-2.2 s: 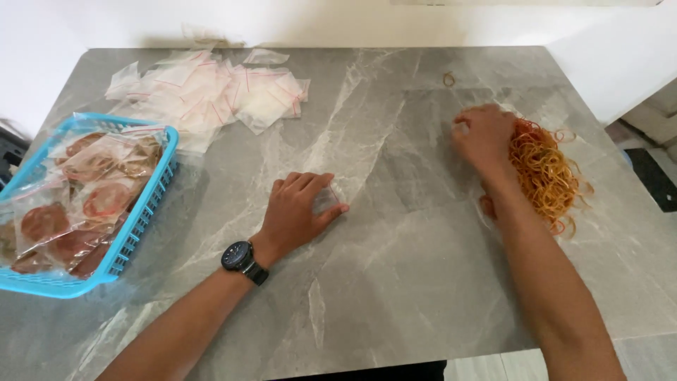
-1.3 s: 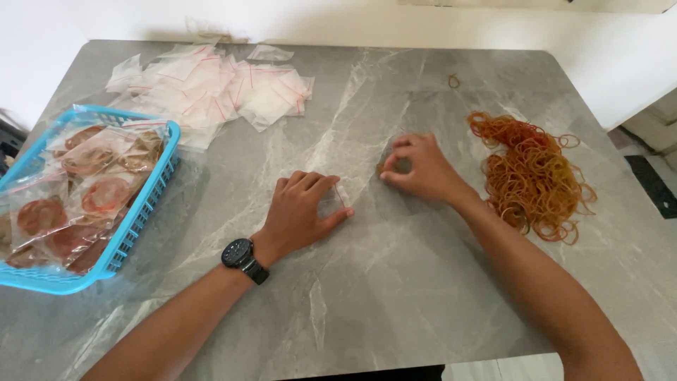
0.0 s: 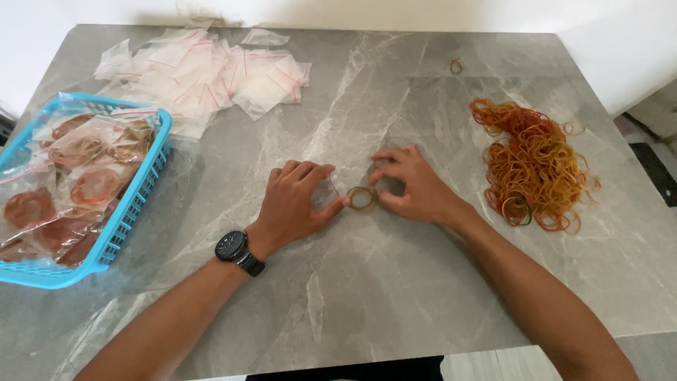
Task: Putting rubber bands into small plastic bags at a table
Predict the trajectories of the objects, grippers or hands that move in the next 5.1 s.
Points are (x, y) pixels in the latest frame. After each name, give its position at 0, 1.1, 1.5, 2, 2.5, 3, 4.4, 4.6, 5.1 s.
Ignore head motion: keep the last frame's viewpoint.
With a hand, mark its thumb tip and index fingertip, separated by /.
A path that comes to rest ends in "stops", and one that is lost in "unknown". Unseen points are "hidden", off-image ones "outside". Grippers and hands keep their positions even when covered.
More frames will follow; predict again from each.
right hand: (376, 195)/(376, 188) (443, 141)/(451, 133) (492, 126)/(496, 137) (486, 129)/(491, 134) (474, 116)/(473, 116) (361, 208)/(360, 203) (454, 127)/(452, 128) (399, 165)/(404, 163) (420, 148)/(427, 144)

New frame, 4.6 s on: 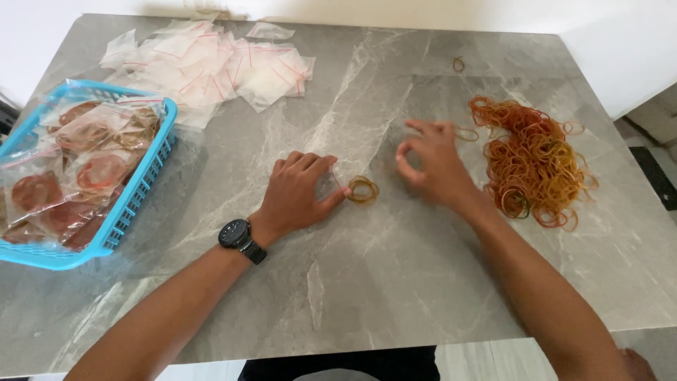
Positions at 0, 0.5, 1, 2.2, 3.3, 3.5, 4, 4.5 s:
right hand: (400, 159)/(405, 156) (420, 142)/(428, 139) (430, 142)/(435, 143) (492, 110)/(496, 106) (459, 132)/(470, 125) (480, 133)/(484, 134) (366, 207)/(361, 194) (470, 137)/(482, 126)

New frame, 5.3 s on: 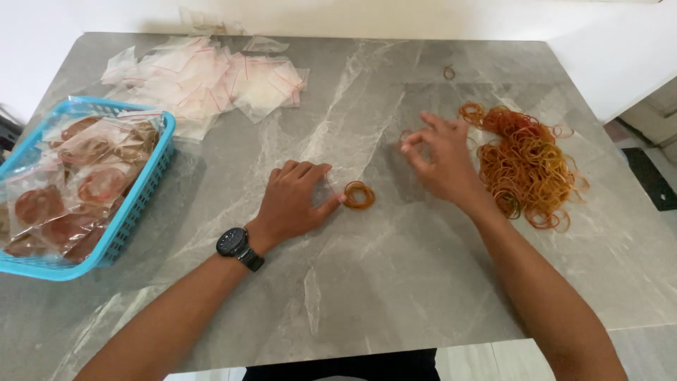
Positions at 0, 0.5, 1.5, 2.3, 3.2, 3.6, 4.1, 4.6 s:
small clear zip bag: (325, 189) (326, 191) (334, 198) (333, 198) (333, 198) (337, 200) (346, 201) (345, 197)
small bunch of orange and tan rubber bands: (359, 195) (358, 192) (347, 198) (334, 198) (332, 199) (332, 203) (346, 206) (344, 202)
left hand: (344, 196)/(329, 169) (347, 200)/(332, 169) (350, 215)/(346, 183) (351, 214)/(348, 176) (355, 212)/(349, 171) (359, 212)/(350, 172) (344, 183)/(343, 177) (339, 182)/(338, 171)
right hand: (404, 151)/(410, 151) (356, 209)/(352, 202) (357, 217)/(343, 209) (367, 219)/(343, 197) (374, 213)/(352, 191) (356, 216)/(344, 196) (359, 189)/(354, 179) (362, 183)/(359, 184)

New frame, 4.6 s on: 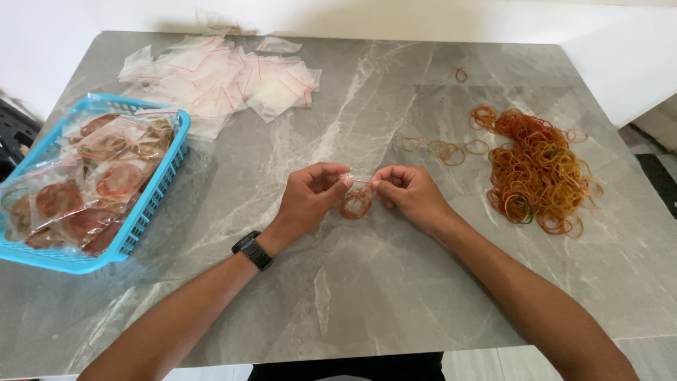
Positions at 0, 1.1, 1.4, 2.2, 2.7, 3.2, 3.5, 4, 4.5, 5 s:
small clear zip bag: (357, 198) (349, 198) (335, 187) hidden hidden hidden hidden hidden hidden hidden
small bunch of orange and tan rubber bands: (355, 203) (348, 203) (332, 189) hidden hidden hidden hidden hidden hidden hidden
small clear zip bag: hidden hidden hidden hidden hidden (274, 101) (278, 120) (358, 185) (363, 190) (358, 196)
left hand: (351, 183)/(350, 172) (343, 177)/(348, 181) (320, 163)/(329, 168) (91, 123)/(63, 110) (178, 62)/(151, 41) (290, 111)/(286, 113) (299, 121)/(299, 119) (366, 197)/(365, 175) (374, 201)/(374, 177) (376, 203)/(373, 171)
right hand: (374, 184)/(370, 185) (373, 189)/(371, 184) (367, 189)/(364, 186) (367, 183)/(365, 195) (367, 183)/(366, 193) (372, 189)/(368, 192) (372, 189)/(368, 190) (368, 185)/(367, 186) (373, 179)/(372, 190) (360, 198)/(355, 192)

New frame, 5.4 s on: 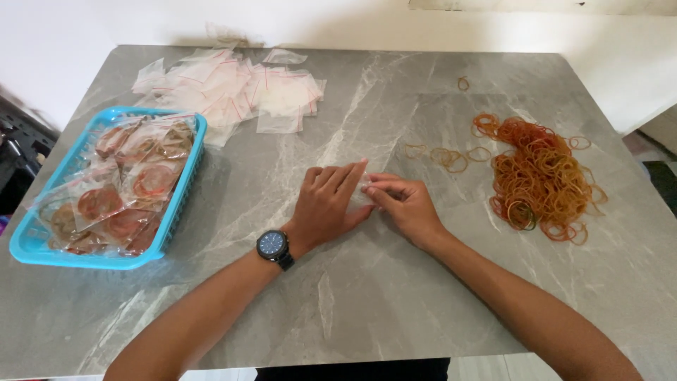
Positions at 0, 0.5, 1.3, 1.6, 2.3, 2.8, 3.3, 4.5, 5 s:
small clear zip bag: (361, 197) (361, 205) (367, 216) (357, 207) (353, 193) (342, 190) stops
left hand: (374, 203)/(365, 165) (376, 213)/(371, 178) (379, 215)/(388, 187) (375, 211)/(372, 173) (370, 202)/(365, 170) (358, 199)/(356, 164) stops
right hand: (370, 191)/(364, 187) (355, 222)/(352, 218) (349, 233)/(345, 218) (346, 236)/(355, 218) (399, 167)/(400, 163) (422, 166)/(428, 161) (397, 182)/(401, 180) (389, 181)/(395, 181) (416, 177)/(420, 177)

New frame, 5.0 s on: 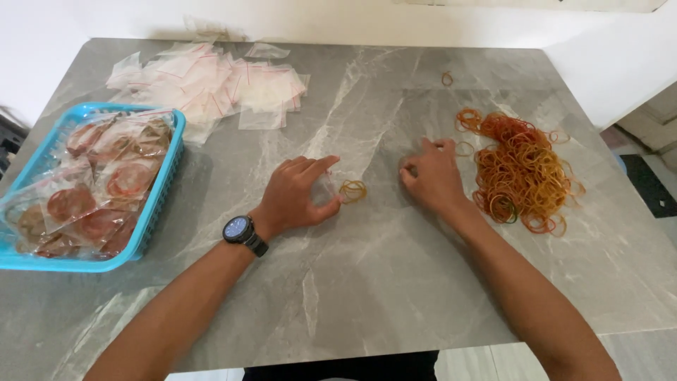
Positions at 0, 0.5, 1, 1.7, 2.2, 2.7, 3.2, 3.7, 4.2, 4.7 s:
small clear zip bag: (325, 186) (329, 195) (324, 193) (323, 187) (311, 173) (322, 185) stops
left hand: (346, 198)/(338, 161) (345, 209)/(348, 181) (344, 206)/(347, 172) (341, 203)/(342, 158) (335, 182)/(327, 143) (343, 198)/(341, 155) (341, 201)/(340, 157) (342, 200)/(341, 157) (343, 200)/(342, 157) (344, 206)/(343, 159)
right hand: (401, 172)/(406, 172) (369, 178)/(373, 174) (436, 151)/(445, 154) (455, 145)/(460, 128) (461, 134)/(467, 137) (383, 167)/(388, 163) (445, 130)/(452, 123) (474, 109)/(472, 112) (387, 141)/(385, 134) (436, 120)/(442, 120)

